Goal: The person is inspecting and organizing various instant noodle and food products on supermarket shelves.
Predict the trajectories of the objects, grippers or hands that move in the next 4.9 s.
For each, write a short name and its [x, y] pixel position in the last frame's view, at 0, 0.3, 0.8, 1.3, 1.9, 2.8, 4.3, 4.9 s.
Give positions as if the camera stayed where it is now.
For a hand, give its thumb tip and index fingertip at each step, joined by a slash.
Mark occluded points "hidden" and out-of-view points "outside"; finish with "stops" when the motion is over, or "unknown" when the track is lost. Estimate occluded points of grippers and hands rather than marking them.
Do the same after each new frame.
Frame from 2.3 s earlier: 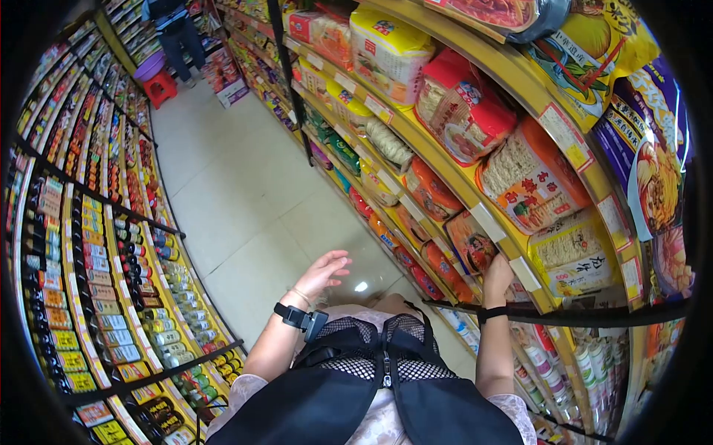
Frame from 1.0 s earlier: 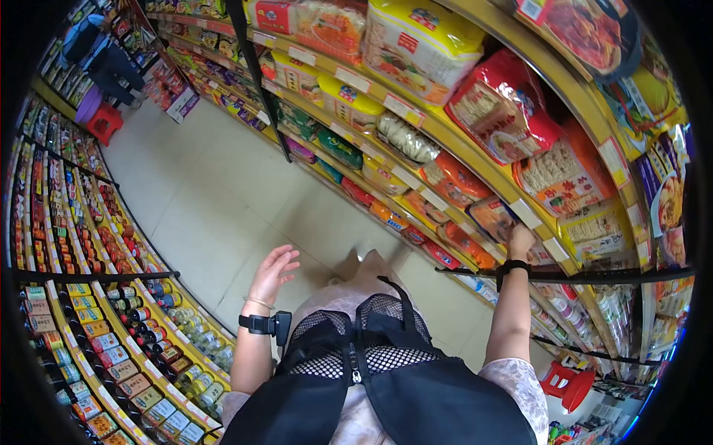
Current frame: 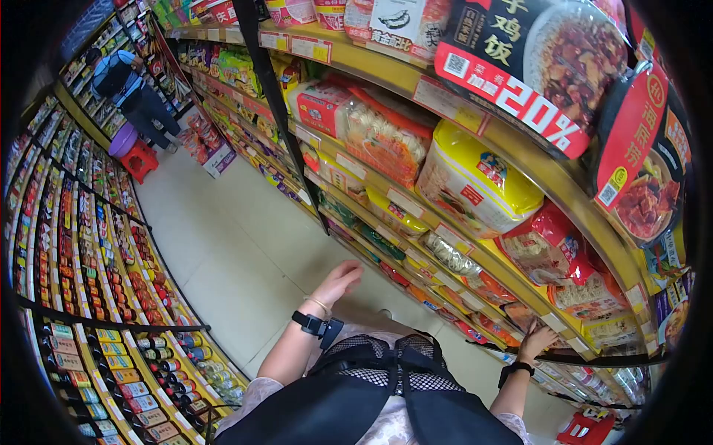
small pink instant noodle cup: hidden hidden hidden hidden outside outside [322, 51] [343, 76]
left hand: [359, 267]/[360, 262] [316, 198]/[314, 186] [314, 123]/[314, 94] [322, 130]/[324, 90] [299, 56]/[296, 23] [315, 47]/[314, 22] stops
right hand: [535, 317]/[555, 315] [528, 326]/[549, 323] [431, 318]/[459, 308] [408, 301]/[433, 291] [352, 161]/[348, 141] unknown

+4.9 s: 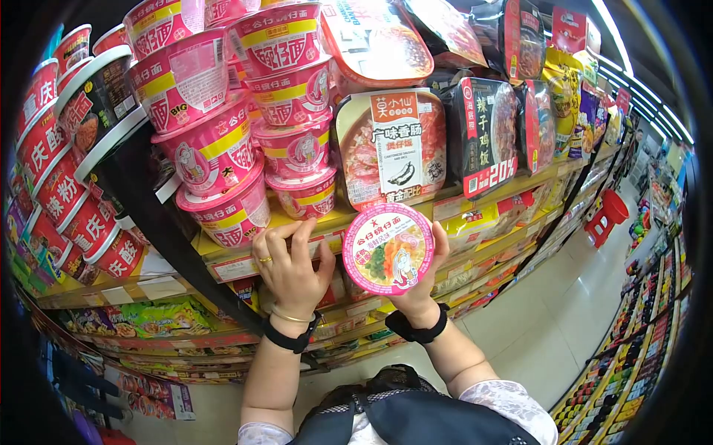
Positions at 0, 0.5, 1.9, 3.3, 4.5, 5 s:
small pink instant noodle cup: [388, 249] [388, 251] [367, 277] [349, 291] [365, 288] [355, 292]
left hand: [322, 239]/[311, 218] [321, 240]/[311, 218] [362, 312]/[318, 246] [313, 300]/[352, 264] [320, 276]/[369, 268] [316, 271]/[374, 272]
right hand: [360, 279]/[431, 221] [357, 274]/[423, 235] [380, 298]/[395, 229] [376, 317]/[383, 247] [377, 319]/[390, 252] [379, 313]/[396, 250]

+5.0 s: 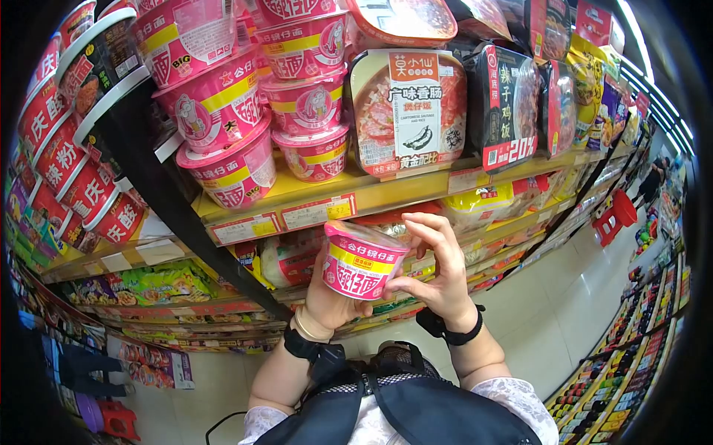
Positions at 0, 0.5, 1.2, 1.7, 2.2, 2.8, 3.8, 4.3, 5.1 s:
small pink instant noodle cup: [361, 261] [360, 261] [347, 258] [365, 199] [365, 195] [384, 159] outside stops
left hand: [321, 237]/[382, 242] [352, 295]/[328, 215] [282, 260]/[305, 187] [358, 240]/[294, 144] [371, 247]/[287, 140] [395, 233]/[282, 128] [352, 208]/[348, 180] [359, 201]/[346, 152] [385, 179]/[381, 131]
right hand: [385, 286]/[408, 219] [378, 311]/[390, 210] [381, 289]/[357, 173] [418, 143]/[376, 137] [405, 184]/[383, 129] [373, 237]/[404, 70] outside [388, 100]/[360, 69] [456, 116]/[465, 57]

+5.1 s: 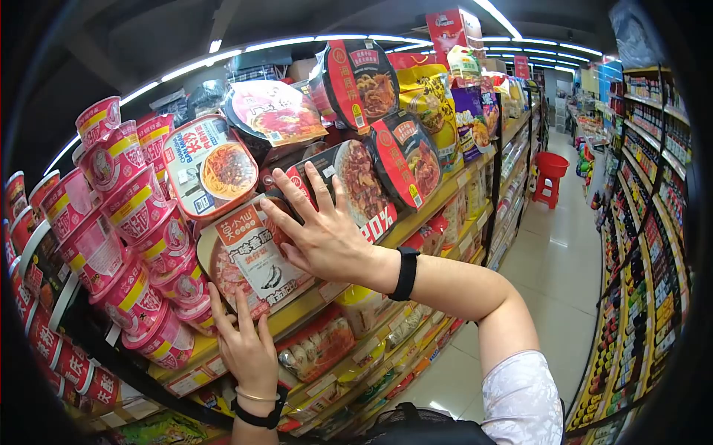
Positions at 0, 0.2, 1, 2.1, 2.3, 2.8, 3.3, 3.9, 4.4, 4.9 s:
black and red Haidilao hot pot box with pink label: [361, 85] [361, 85] [361, 85] [345, 82] [346, 80] [395, 39] [411, 297] [396, 389] [402, 368] [408, 360]
right hand: [289, 244]/[265, 198] [290, 231]/[270, 195] [320, 114]/[341, 74] [372, 47]/[369, 50] [375, 39]/[372, 43] [440, 5]/[436, 7] [481, 215]/[476, 220] [481, 374]/[447, 341] [492, 364]/[447, 339] [500, 346]/[452, 333]

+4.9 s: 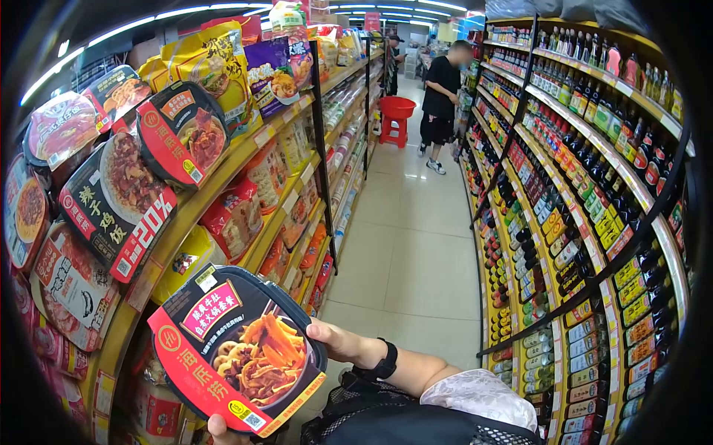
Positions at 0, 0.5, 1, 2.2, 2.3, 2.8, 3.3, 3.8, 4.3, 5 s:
black and red Haidilao hot pot box with pink label: [237, 350] [236, 352] [231, 361] [242, 359] [243, 360] [245, 364] stops
left hand: [211, 414]/[224, 392] [206, 424]/[214, 384] [213, 416]/[213, 377] [224, 403]/[227, 376] [227, 405]/[228, 377] [231, 409]/[227, 378] [231, 410]/[227, 379] stops
right hand: [308, 324]/[265, 313] [309, 334]/[265, 319] [293, 322]/[256, 328] [285, 330]/[264, 334] [286, 333]/[264, 335] [287, 334]/[267, 339] stops

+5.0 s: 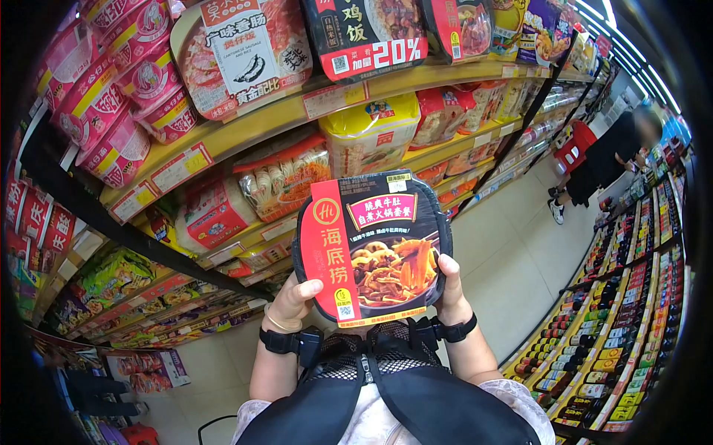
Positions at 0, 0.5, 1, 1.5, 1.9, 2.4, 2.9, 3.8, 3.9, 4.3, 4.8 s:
black and red Haidilao hot pot box with pink label: [373, 248] [372, 250] [372, 249] [373, 244] [372, 243] [366, 240] [365, 244] [336, 237] [342, 219] [483, 43] hidden
left hand: [317, 281]/[330, 248] [316, 283]/[329, 250] [309, 279]/[328, 249] [317, 264]/[334, 246] [321, 268]/[334, 245] [318, 269]/[327, 235] [343, 310]/[295, 212] [271, 340]/[232, 201] [283, 339]/[231, 190] [448, 192]/[365, 10] unknown
right hand: [443, 252]/[404, 240] [442, 253]/[404, 240] [440, 260]/[408, 240] [442, 237]/[407, 230] [445, 233]/[410, 226] [439, 231]/[408, 224] [428, 228]/[399, 217] [407, 258]/[389, 229] [446, 224]/[413, 195] [562, 59]/[535, 33] unknown

